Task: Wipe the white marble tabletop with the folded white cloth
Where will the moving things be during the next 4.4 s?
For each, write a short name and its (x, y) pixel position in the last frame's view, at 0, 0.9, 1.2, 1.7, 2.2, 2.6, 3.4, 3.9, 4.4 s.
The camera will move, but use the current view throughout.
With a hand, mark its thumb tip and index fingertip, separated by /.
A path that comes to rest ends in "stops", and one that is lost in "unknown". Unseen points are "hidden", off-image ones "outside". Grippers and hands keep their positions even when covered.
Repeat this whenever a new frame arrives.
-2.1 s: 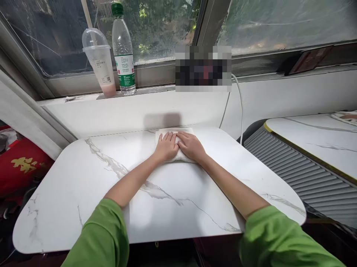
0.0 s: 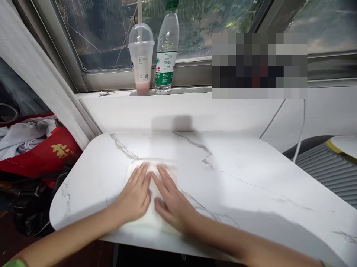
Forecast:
folded white cloth: (151, 195) (136, 168) (99, 211) (99, 157) (120, 146) (137, 198) (153, 141) (182, 191) (189, 173)
left hand: (148, 189)/(153, 171) (134, 167)/(139, 155) (98, 209)/(103, 186) (98, 154)/(101, 147) (118, 147)/(119, 139) (139, 199)/(142, 179) (150, 135)/(154, 133) (186, 191)/(186, 173) (194, 169)/(192, 155)
right hand: (157, 195)/(151, 172) (135, 170)/(135, 155) (97, 216)/(99, 188) (97, 154)/(101, 145) (121, 145)/(121, 137) (142, 197)/(137, 177) (154, 136)/(153, 131) (185, 188)/(180, 169) (198, 166)/(190, 153)

